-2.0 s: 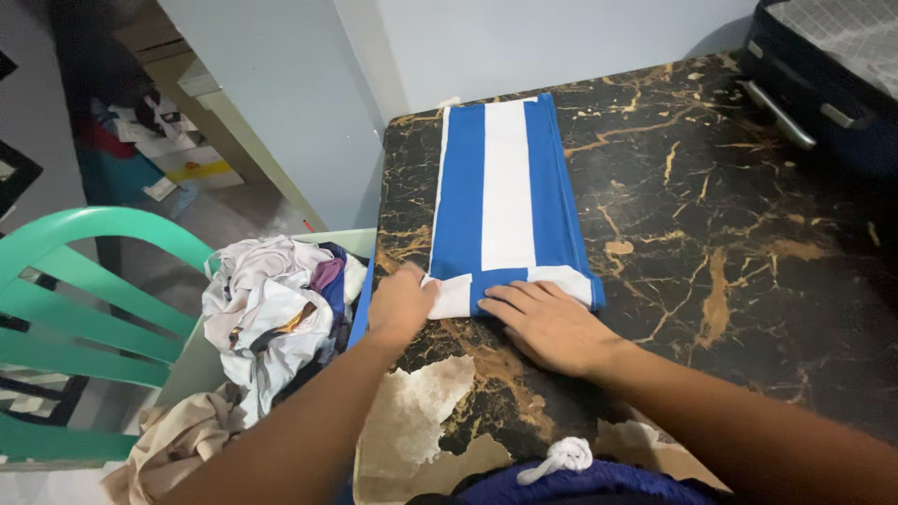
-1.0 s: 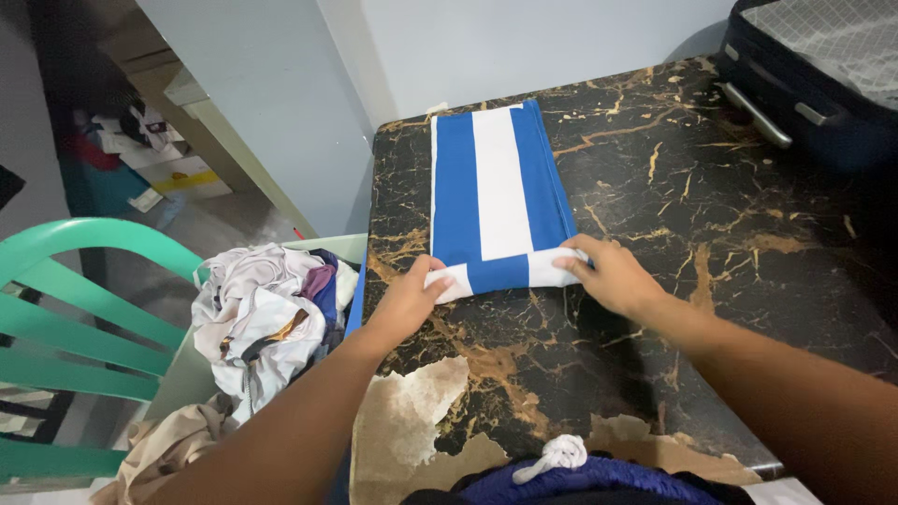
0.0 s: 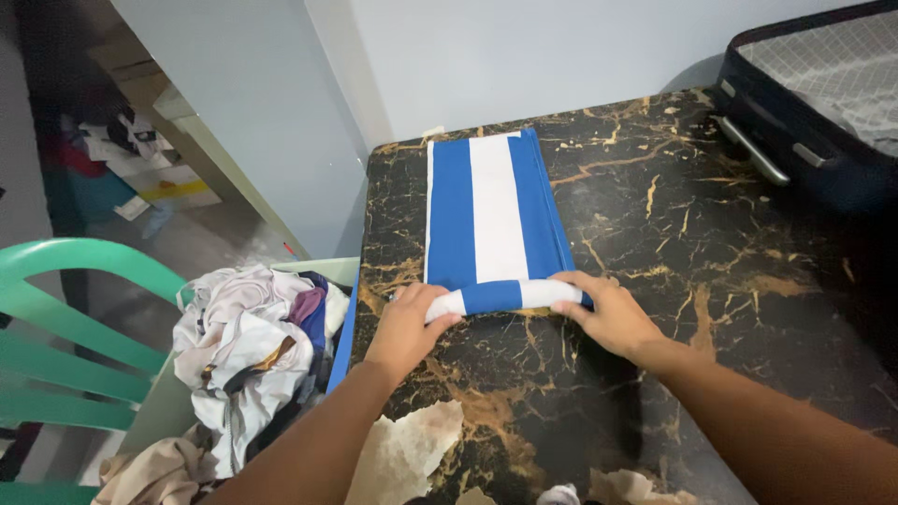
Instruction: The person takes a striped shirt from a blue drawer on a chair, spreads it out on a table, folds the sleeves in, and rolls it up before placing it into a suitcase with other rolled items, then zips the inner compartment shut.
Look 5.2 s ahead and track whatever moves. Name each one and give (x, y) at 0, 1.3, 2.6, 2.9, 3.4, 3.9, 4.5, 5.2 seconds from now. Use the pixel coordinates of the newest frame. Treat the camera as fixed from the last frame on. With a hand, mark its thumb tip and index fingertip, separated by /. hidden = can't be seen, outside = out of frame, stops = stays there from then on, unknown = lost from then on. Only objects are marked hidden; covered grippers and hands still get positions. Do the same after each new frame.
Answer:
blue and white striped shirt: (497, 227) (506, 240) (508, 262) (508, 264) (509, 277) (498, 272) (495, 312) (602, 316)
left hand: (457, 318)/(446, 292) (467, 292)/(454, 274) (449, 282)/(429, 269) (455, 313)/(453, 283) (453, 289)/(439, 274) (445, 272)/(430, 277) (461, 303)/(470, 314) (645, 290)/(624, 298)
right hand: (556, 308)/(551, 282) (584, 268)/(594, 270) (590, 276)/(597, 257) (577, 313)/(571, 268) (578, 272)/(589, 279) (512, 315)/(493, 267) (500, 298)/(513, 296) (659, 281)/(607, 306)

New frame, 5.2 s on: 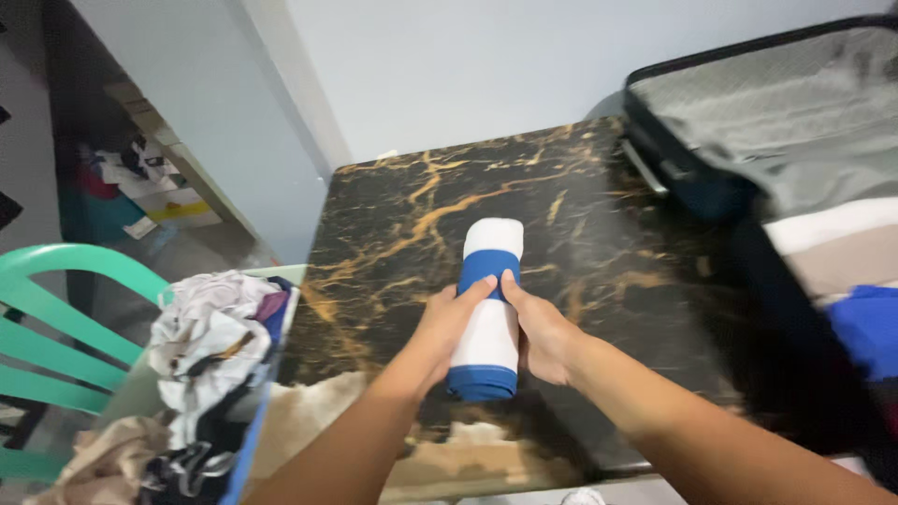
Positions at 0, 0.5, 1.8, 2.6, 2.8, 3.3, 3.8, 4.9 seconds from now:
blue and white striped shirt: (488, 309) (716, 210) (820, 231) (836, 239) (836, 239) (836, 239) (836, 239) (858, 246)
left hand: (490, 279)/(491, 290) (722, 201)/(670, 204) (702, 279)/(695, 284) (579, 313)/(584, 314) (516, 329)/(523, 326) (410, 354)/(424, 351) (452, 345)/(463, 343) (698, 327)/(698, 323)
right hand: (506, 273)/(478, 296) (775, 187)/(725, 199) (833, 212)/(813, 198) (726, 212)/(720, 192) (646, 239)/(638, 219) (553, 301)/(547, 292) (669, 279)/(666, 267) (883, 242)/(870, 213)

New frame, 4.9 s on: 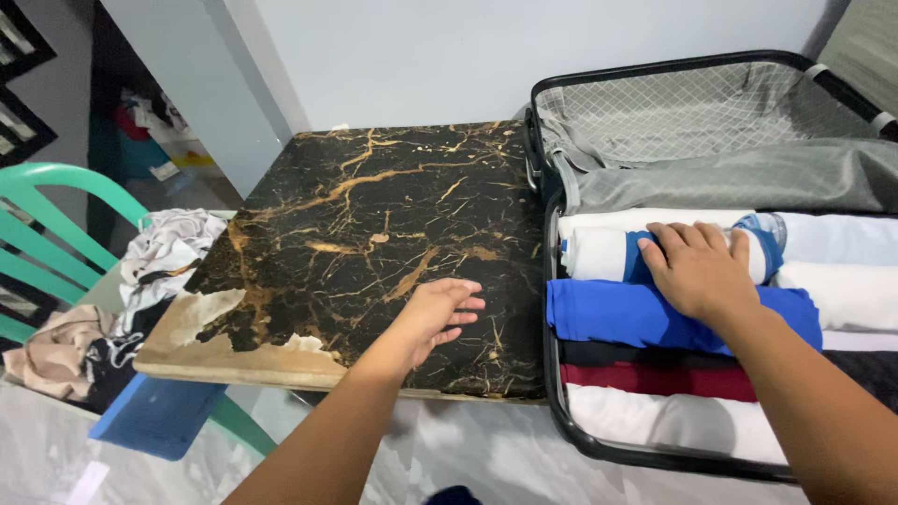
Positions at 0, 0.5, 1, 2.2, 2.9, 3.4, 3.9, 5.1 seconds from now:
black suitcase with gray lining: (723, 252) (723, 252) (723, 252) (741, 265) (851, 281) (829, 292) (855, 295) (808, 297)
left hand: (467, 291)/(479, 291) (450, 284)/(463, 285) (506, 257)/(517, 258) (568, 208)/(544, 206) (599, 214)/(585, 199) (549, 337)/(552, 340) (611, 438)/(590, 412) (770, 396)/(742, 376)
right hand: (644, 249)/(654, 225) (646, 249)/(658, 228) (675, 229)/(683, 220) outside outside outside outside outside

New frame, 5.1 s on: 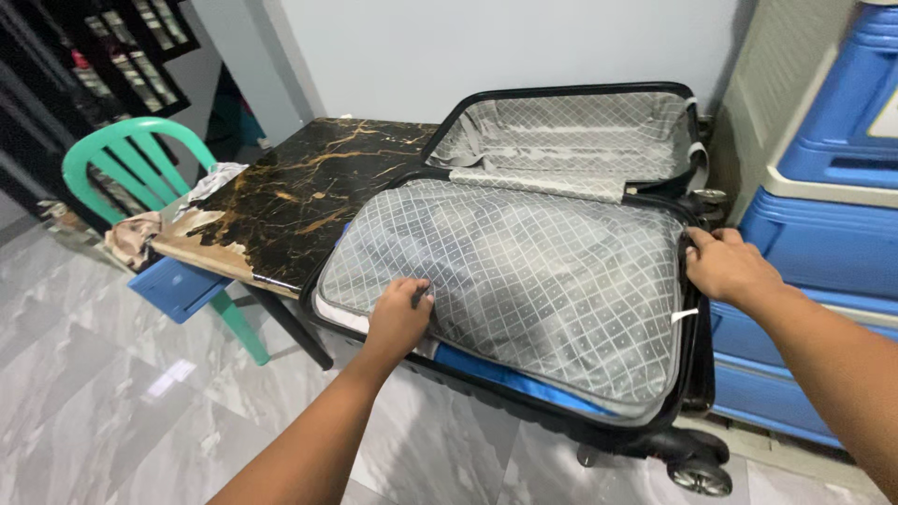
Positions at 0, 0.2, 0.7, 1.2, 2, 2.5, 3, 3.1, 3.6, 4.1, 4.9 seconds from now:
black suitcase with gray lining: (526, 260) (531, 260) (526, 267) (525, 264) (534, 251) (529, 245) (525, 238) (517, 246) (493, 265) (488, 260) (504, 268)
left hand: (430, 297)/(425, 284) (425, 300)/(420, 288) (414, 309)/(409, 295) (408, 325)/(405, 313) (388, 284)/(371, 266) (397, 278)/(385, 265) (369, 277)/(357, 256) (352, 283)/(342, 262) (320, 315)/(316, 285) (371, 334)/(378, 316) (557, 374)/(554, 365)
right hand: (689, 251)/(693, 227) (682, 261)/(690, 225) (674, 252)/(681, 231) (678, 242)/(681, 231) (679, 247)/(676, 238) (681, 265)/(685, 255) (692, 327)/(694, 316) (689, 347)/(691, 336) (663, 392)/(682, 402) (647, 395)/(667, 399) (634, 402)/(652, 397)

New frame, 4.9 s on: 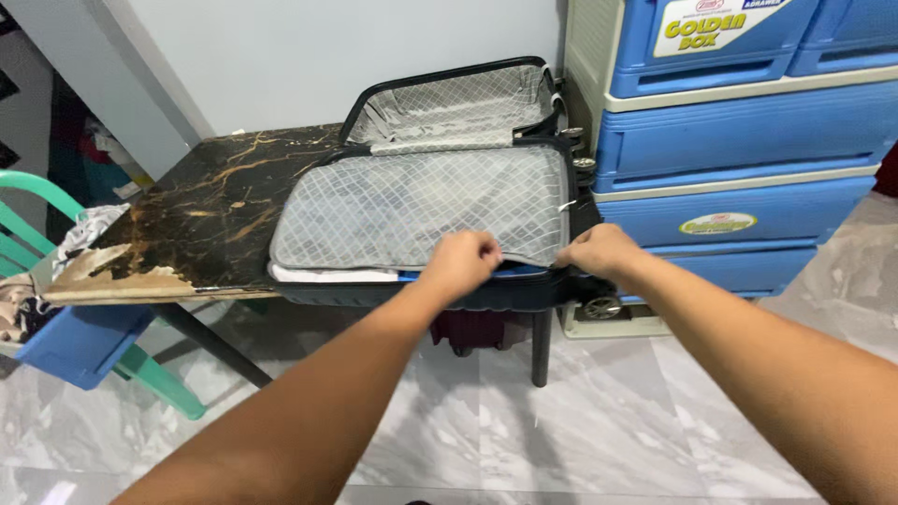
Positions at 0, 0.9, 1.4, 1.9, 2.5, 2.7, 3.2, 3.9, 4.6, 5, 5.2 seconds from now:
black suitcase with gray lining: (435, 189) (463, 181) (456, 182) (433, 186) (418, 182) (405, 176) (402, 180) (379, 173) (438, 179) (443, 178) (457, 193)
left hand: (498, 255)/(495, 253) (555, 252)/(547, 250) (491, 259)/(475, 257) (317, 273)/(304, 269) (262, 264)/(259, 261) (255, 257)/(251, 254) (261, 242)/(256, 238) (263, 235)/(258, 231) (323, 170)/(319, 167) (334, 165)/(326, 165) (320, 169)/(323, 180)
right hand: (559, 264)/(571, 260) (575, 259)/(566, 239) (567, 280)/(564, 252) (507, 240)/(534, 252) (296, 275)/(305, 267) (286, 272)/(300, 264) (288, 267)/(301, 269) (286, 225)/(290, 225) (388, 157)/(402, 147) (396, 147)/(413, 149) (404, 155)/(419, 159)

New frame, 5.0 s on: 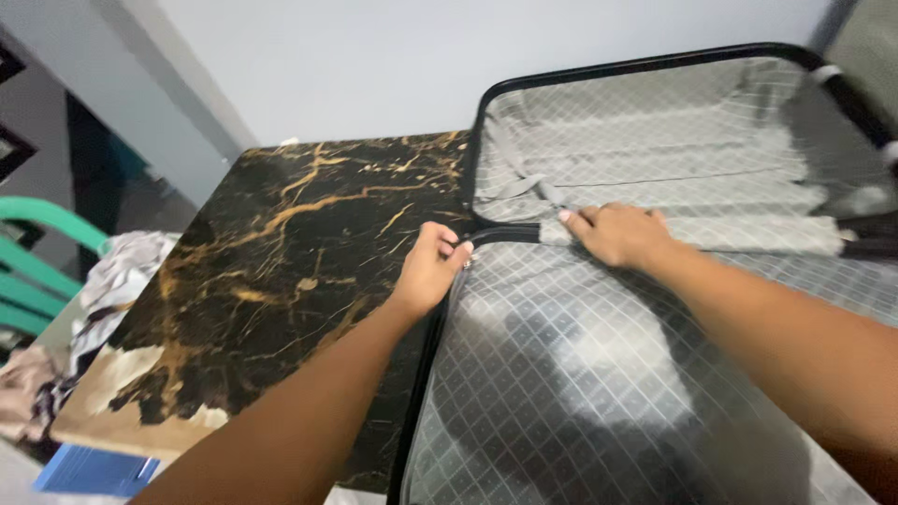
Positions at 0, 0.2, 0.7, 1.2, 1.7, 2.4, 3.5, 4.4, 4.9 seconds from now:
black suitcase with gray lining: (659, 288) (637, 275) (620, 274) (644, 286) (676, 311) (710, 382) (732, 413) (475, 310) (475, 310)
left hand: (465, 249)/(449, 244) (442, 252)/(441, 262) (460, 274)/(441, 269) (448, 293)/(442, 302) (445, 324)/(448, 327) (458, 390)/(461, 376) (410, 479)/(416, 441) (220, 417)/(234, 406) (186, 364)/(199, 360)
right hand: (566, 220)/(579, 212) (551, 209)/(565, 207) (542, 182)/(529, 184) (532, 226)/(534, 215) (591, 252)/(611, 223) (553, 336)/(572, 313) (503, 461)/(543, 399) (278, 402)/(296, 372) (232, 348)/(248, 338)

